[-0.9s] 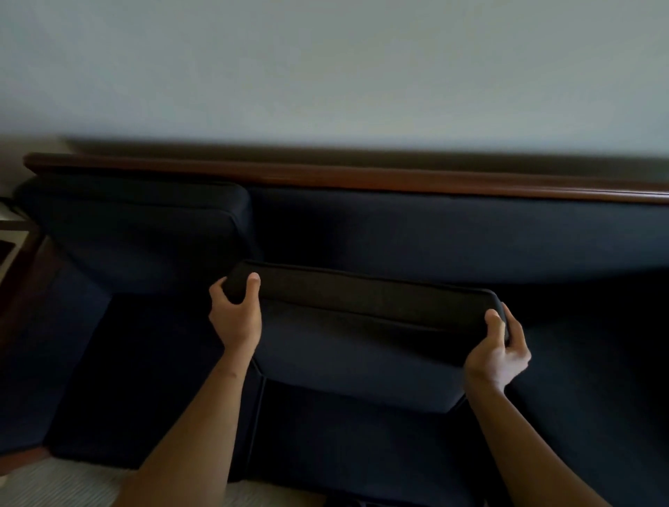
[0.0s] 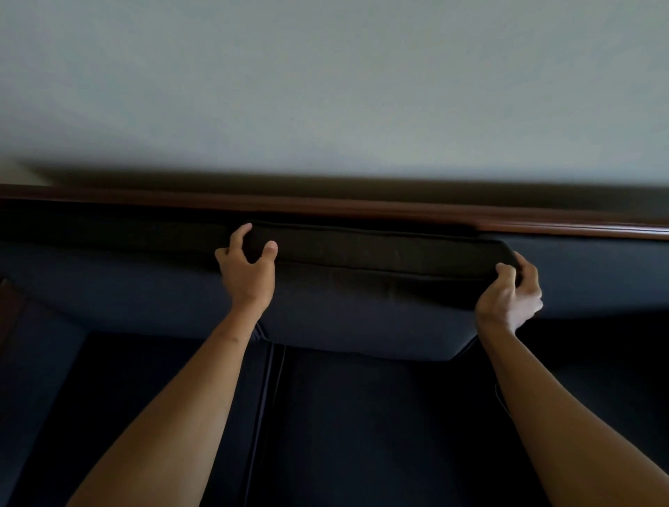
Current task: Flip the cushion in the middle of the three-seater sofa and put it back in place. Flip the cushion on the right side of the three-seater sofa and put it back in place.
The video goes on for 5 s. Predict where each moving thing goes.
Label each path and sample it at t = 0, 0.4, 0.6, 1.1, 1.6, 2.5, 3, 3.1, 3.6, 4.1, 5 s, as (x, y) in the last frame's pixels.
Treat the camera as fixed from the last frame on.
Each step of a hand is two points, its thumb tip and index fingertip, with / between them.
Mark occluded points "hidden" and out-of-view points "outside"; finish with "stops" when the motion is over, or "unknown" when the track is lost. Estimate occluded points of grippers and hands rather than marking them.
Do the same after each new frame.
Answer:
dark navy back cushion: (374, 290) (374, 292) (372, 295) (355, 297) stops
dark navy back cushion: (612, 402) (612, 402) (612, 402) (612, 402) (660, 492) (646, 490) outside outside outside outside outside
left hand: (270, 241)/(251, 224) (268, 245)/(249, 242) (290, 248)/(271, 239) (543, 371)/(525, 346) (573, 432)/(512, 433) (589, 444)/(537, 421) outside/(597, 506) outside outside outside outside
right hand: (507, 268)/(513, 253) (502, 260)/(510, 264) (503, 265)/(519, 263) (653, 412)/(658, 390) outside outside outside outside outside outside outside

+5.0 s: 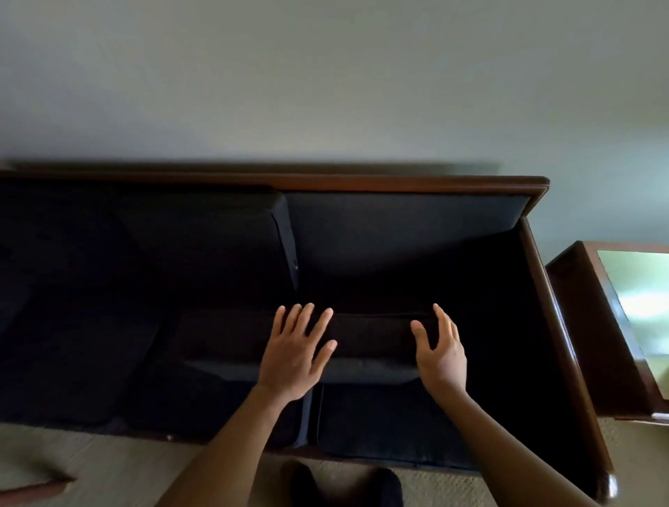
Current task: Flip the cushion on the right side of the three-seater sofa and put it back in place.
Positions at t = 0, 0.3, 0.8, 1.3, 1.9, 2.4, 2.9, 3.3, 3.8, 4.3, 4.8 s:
dark navy back cushion: (207, 244) (207, 244) (207, 244) (207, 244) (207, 244) (207, 244) (207, 244) (207, 244) (207, 244) (221, 238) (237, 238)
dark navy back cushion: (324, 345) (328, 337) (328, 318) (395, 269) (424, 243) (420, 245) (432, 249) stops
left hand: (333, 340)/(326, 310) (248, 313)/(235, 296) (215, 283)/(213, 278) (290, 222)/(288, 217) (349, 198)/(341, 197) (336, 192)/(333, 204) (336, 213)/(328, 209) (219, 222)/(215, 214) (143, 207)/(123, 202) (140, 201)/(122, 206) (158, 201)/(141, 203)
right hand: (417, 322)/(437, 305) (416, 303)/(432, 293) (433, 288)/(432, 278) (522, 229)/(516, 220) (547, 204)/(539, 200) (532, 198)/(527, 192) (426, 212)/(430, 200) (307, 215)/(314, 200) (259, 216)/(263, 207) (275, 213)/(279, 212) (296, 212)/(301, 212)

